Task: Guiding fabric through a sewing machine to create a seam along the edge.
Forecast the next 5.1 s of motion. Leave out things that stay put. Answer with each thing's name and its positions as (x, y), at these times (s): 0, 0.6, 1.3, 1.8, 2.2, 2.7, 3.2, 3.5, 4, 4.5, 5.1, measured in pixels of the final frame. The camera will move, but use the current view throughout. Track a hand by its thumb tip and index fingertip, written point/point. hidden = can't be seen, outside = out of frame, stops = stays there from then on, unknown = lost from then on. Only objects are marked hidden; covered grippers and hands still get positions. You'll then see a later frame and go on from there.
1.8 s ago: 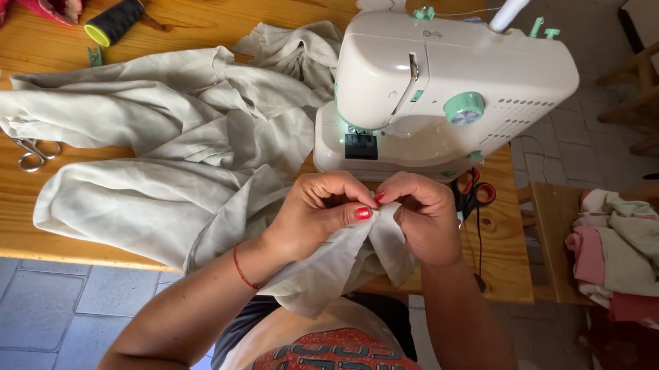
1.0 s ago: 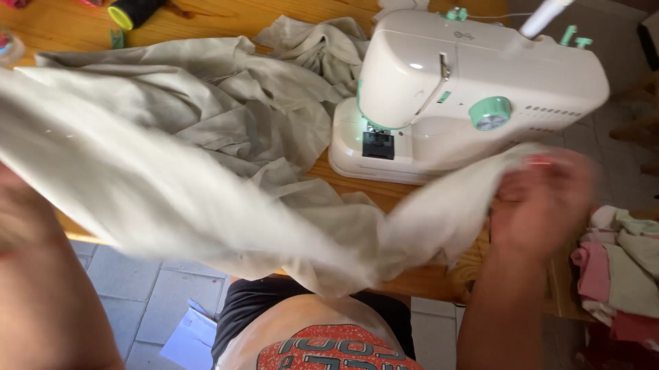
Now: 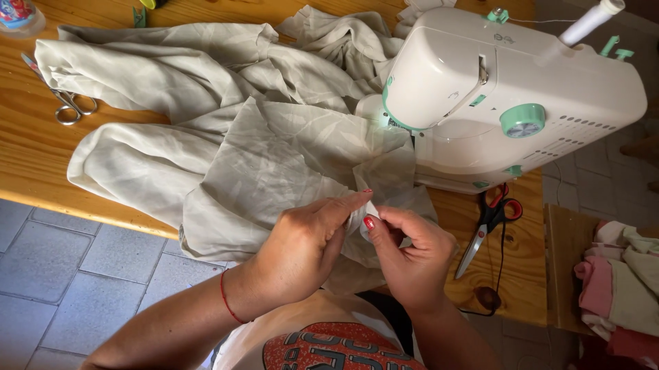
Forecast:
pale grey-green fabric garment: (255, 152) (256, 150) (257, 151) (257, 151) (256, 151) (254, 151) (240, 151) (227, 138) (234, 131) (288, 159) (274, 112)
left hand: (342, 223)/(366, 195) (369, 217)/(374, 215) (361, 213)/(365, 220) (375, 223)/(378, 225) (371, 214)/(373, 219) (367, 209)/(380, 204) (355, 138)/(357, 147) (385, 126)/(382, 137) (418, 111)/(439, 122) (287, 83)/(289, 90) (293, 157)/(296, 159)
right hand: (369, 220)/(372, 212) (372, 223)/(370, 215) (375, 223)/(377, 218) (373, 221)/(372, 216) (371, 222)/(369, 214) (367, 224)/(368, 216) (374, 222)/(394, 216) (411, 207)/(381, 205) (302, 247)/(307, 235) (390, 254)/(415, 268) (388, 272)/(386, 235)

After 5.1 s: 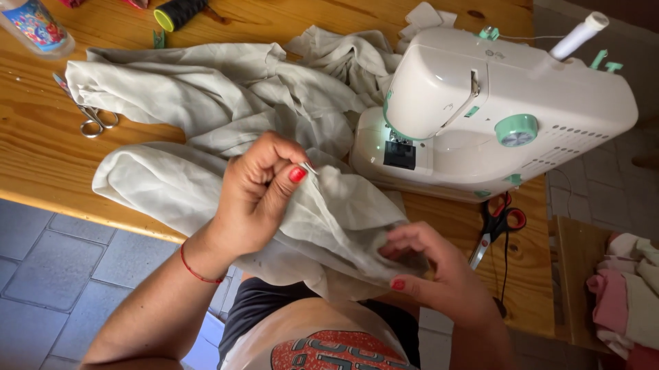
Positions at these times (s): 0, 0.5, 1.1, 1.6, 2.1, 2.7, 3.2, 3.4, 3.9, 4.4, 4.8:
pale grey-green fabric garment: (283, 125) (251, 157) stops
left hand: (300, 166)/(303, 169) (332, 201)/(343, 196) (320, 192)/(325, 200) (337, 215)/(344, 212) (350, 218)/(356, 217) (350, 215)/(354, 211) (342, 220)/(348, 222) (341, 216)/(350, 217) (340, 213)/(349, 215) (344, 207)/(352, 210) (349, 207)/(355, 205)
right hand: (391, 278)/(390, 243) (351, 246)/(377, 245) (376, 236)/(372, 239) (379, 228)/(368, 232) (372, 230)/(375, 233) (376, 223)/(376, 221) (375, 240)/(386, 238) (371, 236)/(384, 238) (376, 234)/(393, 227) (377, 240)/(365, 213) (380, 242)/(368, 215)

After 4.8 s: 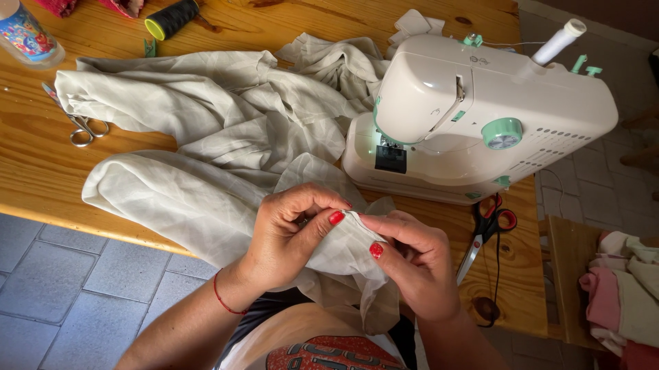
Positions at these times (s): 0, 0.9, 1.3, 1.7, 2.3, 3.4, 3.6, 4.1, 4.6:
pale grey-green fabric garment: (241, 162) (238, 161) (238, 161) (238, 162) (215, 132) (268, 154) (266, 154) (264, 152) (263, 150)
left hand: (341, 212)/(347, 209) (346, 210)/(346, 200) (344, 210)/(344, 192) (349, 202)/(346, 188) (326, 152)/(325, 146) (382, 149)/(373, 144) (382, 150)/(375, 140) (388, 152)/(380, 94) (395, 152)/(383, 94)
right hand: (372, 246)/(360, 219) (379, 245)/(352, 229) (385, 240)/(356, 224) (379, 234)/(360, 225) (353, 206)/(346, 205) (390, 191)/(384, 185) (390, 192)/(386, 181) (391, 197)/(389, 162) (391, 196)/(393, 159)

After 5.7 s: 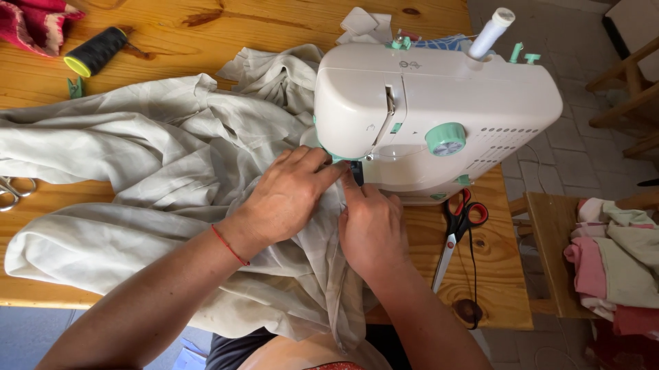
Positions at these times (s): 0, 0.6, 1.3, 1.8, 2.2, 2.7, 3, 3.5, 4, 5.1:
right hand: (352, 212)/(346, 174) (350, 211)/(345, 174) (351, 207)/(349, 180) (368, 179)/(353, 165) (370, 183)/(350, 167) (371, 188)/(351, 166) (372, 188)/(350, 166) (404, 135)/(397, 123) (387, 150)/(379, 153) (378, 121)/(371, 111)

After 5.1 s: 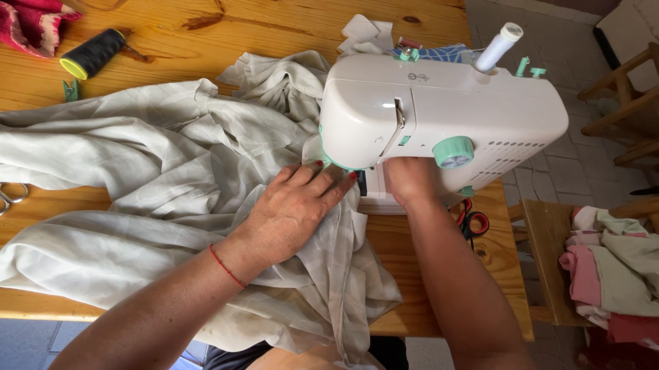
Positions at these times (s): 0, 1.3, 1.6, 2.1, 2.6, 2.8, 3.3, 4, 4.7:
left hand: (326, 199)/(351, 180) (325, 195)/(349, 179) (325, 195)/(349, 178) (324, 197)/(353, 177) (324, 195)/(353, 181) (320, 196)/(354, 180) (309, 199)/(354, 175) stops
right hand: (382, 132)/(375, 122) (382, 143)/(374, 141) (380, 154)/(372, 149) (389, 169)/(382, 163) (438, 194)/(427, 185) (424, 196)/(417, 189) (570, 157)/(590, 122) (464, 200)/(468, 193) (463, 202)/(466, 194)

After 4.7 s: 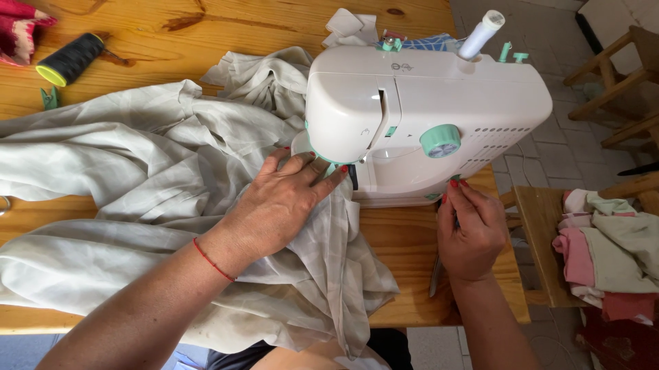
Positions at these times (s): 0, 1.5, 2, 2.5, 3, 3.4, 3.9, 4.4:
right hand: (451, 192)/(453, 184) (400, 179)/(387, 169) (379, 146)/(371, 131) (377, 142)/(370, 130) (370, 137)/(365, 127) (366, 140)/(362, 132) (365, 144)/(363, 138) (356, 187)/(350, 178)

